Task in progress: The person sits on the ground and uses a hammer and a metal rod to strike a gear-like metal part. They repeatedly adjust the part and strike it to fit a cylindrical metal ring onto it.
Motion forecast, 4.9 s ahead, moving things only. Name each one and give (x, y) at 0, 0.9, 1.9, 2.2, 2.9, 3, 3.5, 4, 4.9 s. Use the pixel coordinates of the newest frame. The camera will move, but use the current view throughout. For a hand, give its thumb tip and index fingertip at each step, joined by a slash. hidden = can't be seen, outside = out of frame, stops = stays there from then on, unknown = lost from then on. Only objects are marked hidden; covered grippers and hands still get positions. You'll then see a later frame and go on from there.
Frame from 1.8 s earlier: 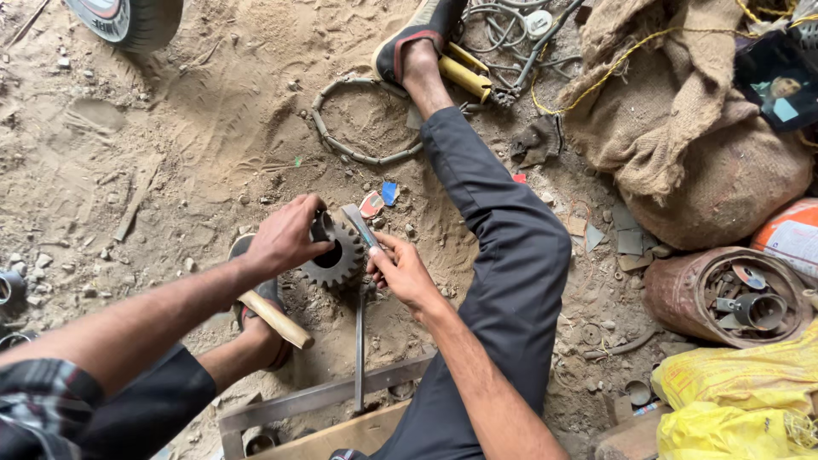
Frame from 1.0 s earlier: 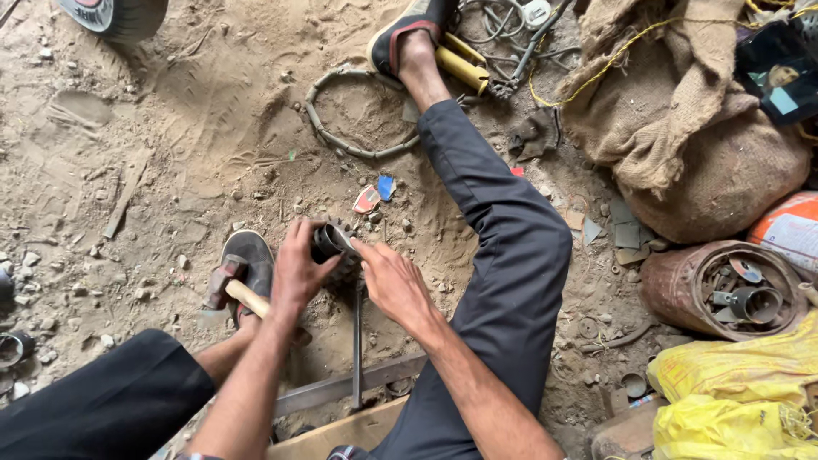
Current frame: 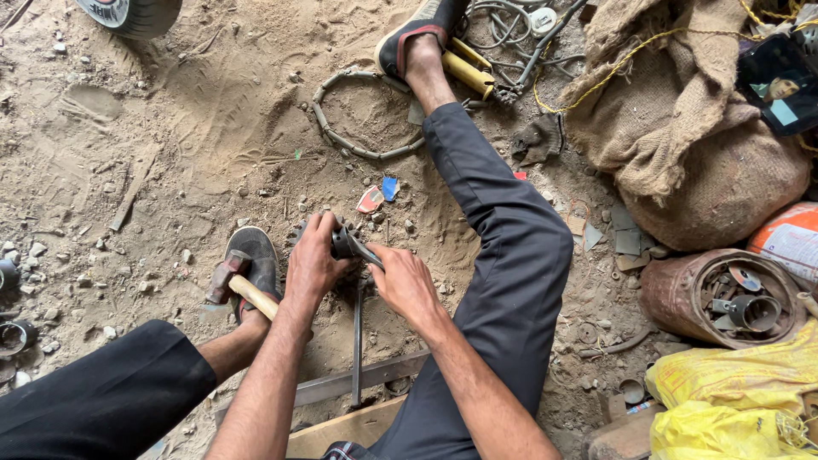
short flat metal file: (364, 252) (363, 257) (363, 256) (362, 254) (364, 255) (363, 255) (364, 255) (380, 245) (356, 242)

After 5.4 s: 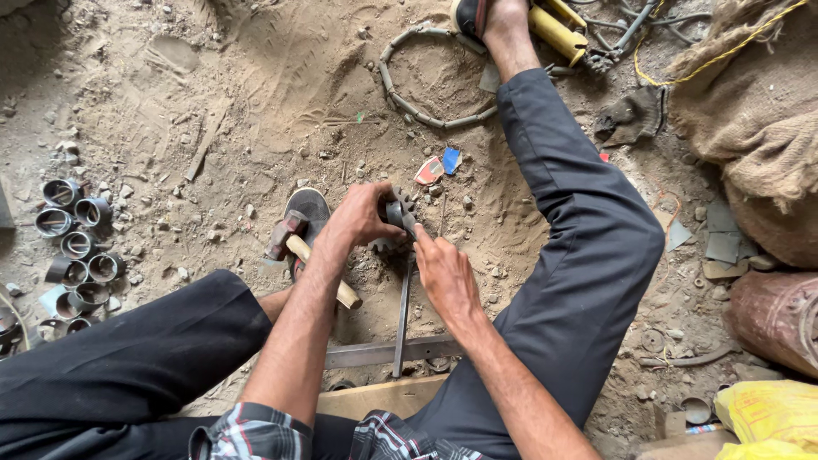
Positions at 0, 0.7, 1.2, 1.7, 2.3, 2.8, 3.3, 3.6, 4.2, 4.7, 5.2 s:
cylindrical metal ring: (394, 212) (395, 215) (393, 210) (384, 221) (384, 213) (378, 215) (379, 212) (376, 211) (383, 214) stops
left hand: (400, 233)/(395, 204) (400, 233)/(400, 197) (403, 228)/(398, 204) (397, 239)/(385, 202) (396, 231)/(386, 201) (389, 236)/(376, 195) (390, 235)/(383, 196) stops

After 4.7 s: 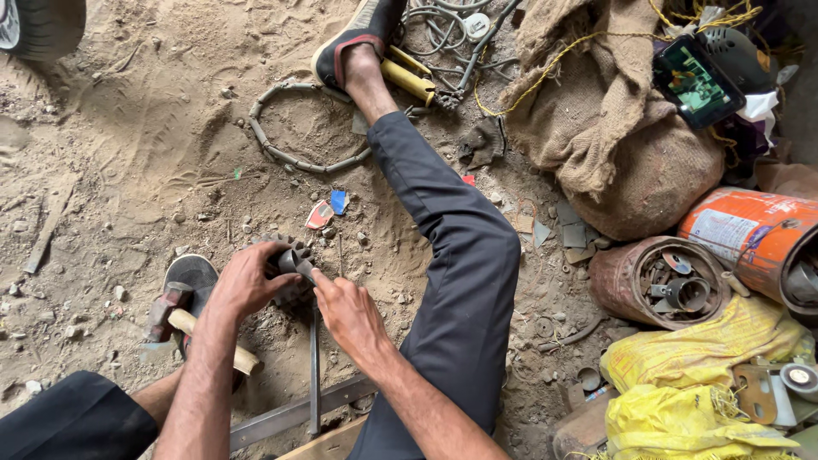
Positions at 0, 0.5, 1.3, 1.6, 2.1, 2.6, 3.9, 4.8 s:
short flat metal file: (307, 271) (308, 270) (305, 257) (317, 266) (316, 264) (331, 257) (329, 267) (330, 266)
right hand: (320, 293)/(318, 270) (319, 290)/(318, 267) (318, 281)/(307, 256) (320, 278)/(319, 262) (320, 275)/(314, 254) (339, 268)/(333, 249) (338, 280)/(332, 261) (337, 279)/(331, 260)

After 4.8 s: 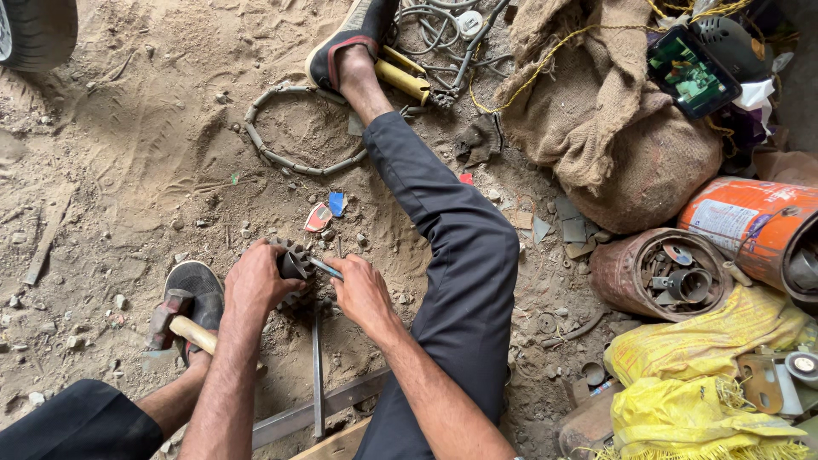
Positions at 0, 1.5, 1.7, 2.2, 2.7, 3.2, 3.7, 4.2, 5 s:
cylindrical metal ring: (293, 264) (272, 230) (276, 228) (279, 262) (292, 269) stops
short flat metal file: (327, 268) (326, 270) (328, 273) (335, 267) (324, 273) (312, 271) (307, 268) (310, 270) (311, 274)
left hand: (303, 289)/(288, 258) (273, 260)/(264, 210) (275, 249)/(271, 203) (295, 279)/(277, 246) (302, 289)/(285, 253) (310, 284)/(286, 252) (305, 286)/(289, 256) (310, 281)/(287, 250) (307, 281)/(289, 247)
right hand: (334, 281)/(328, 262) (338, 279)/(331, 263) (342, 276)/(336, 258) (333, 263)/(331, 247) (326, 272)/(319, 260) (323, 279)/(317, 265) (319, 289)/(315, 269) stops

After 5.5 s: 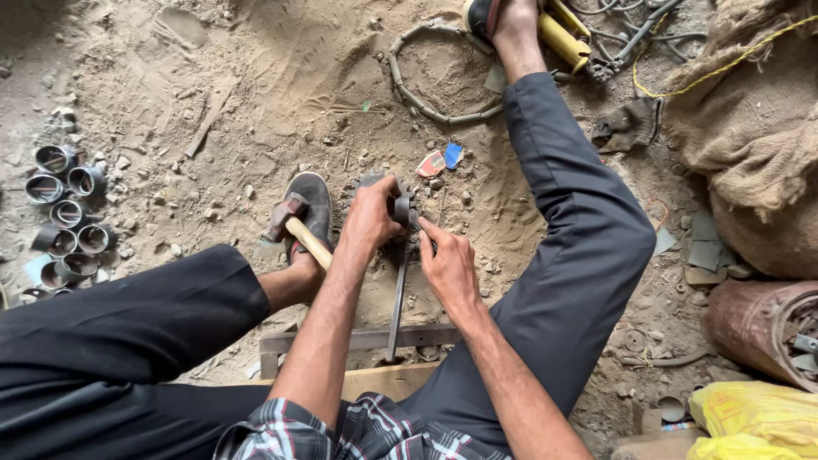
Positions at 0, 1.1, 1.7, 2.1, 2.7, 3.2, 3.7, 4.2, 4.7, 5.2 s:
cylindrical metal ring: (401, 210) (406, 204) (404, 202) (390, 176) (387, 149) (383, 133) (258, 58) (391, 199) (385, 206) (397, 205)
short flat metal file: (419, 224) (425, 223) (447, 191) (440, 220) (431, 260) (424, 291) stops
hammer with wooden handle: (302, 233) (302, 233) (302, 233) (302, 233) (302, 233) (298, 240) (389, 227) (457, 209) (419, 222) (420, 217)
left hand: (403, 226)/(396, 192) (406, 224)/(401, 188) (406, 219)/(396, 190) (412, 185)/(383, 166) (402, 157)/(368, 126) (400, 156)/(366, 109) (310, 81)/(229, 39) (412, 212)/(390, 177) (408, 221)/(397, 183) (414, 223)/(398, 183)
right hand: (424, 236)/(423, 220) (424, 228)/(422, 208) (457, 206)/(455, 180) (445, 263)/(440, 259) (395, 257)/(392, 254) (289, 283)/(303, 278) (390, 260)/(391, 254) (439, 235)/(453, 227) (418, 252)/(426, 206) (420, 244)/(434, 207)

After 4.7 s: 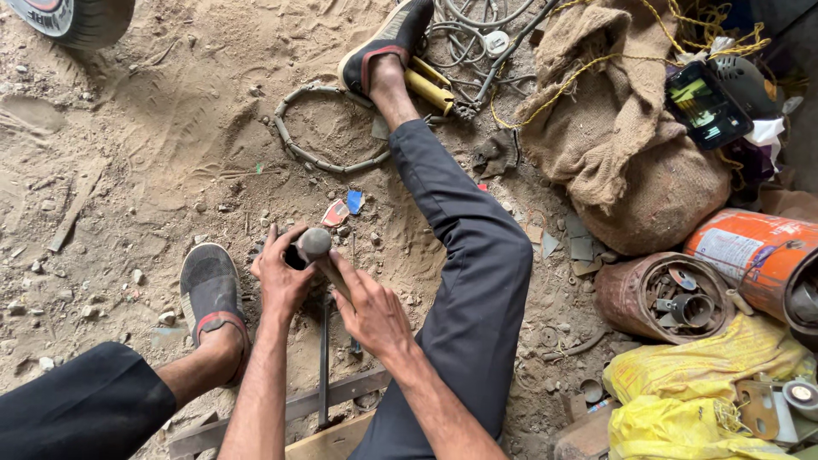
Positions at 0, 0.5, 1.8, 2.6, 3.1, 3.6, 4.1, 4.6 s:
cylindrical metal ring: (297, 254) (309, 250) (299, 242) (309, 243) (309, 246) (310, 248) (303, 248) (303, 245)
hammer with wooden handle: (329, 266) (337, 258) (346, 250) (356, 249) (339, 256) (337, 258) (323, 265) (337, 249)
right hand: (336, 294)/(335, 248) (336, 286)/(343, 247) (340, 273)/(346, 237) (350, 274)/(353, 235) (341, 283)/(336, 242) (337, 282)/(336, 241) (330, 289)/(323, 249) (341, 279)/(335, 236)

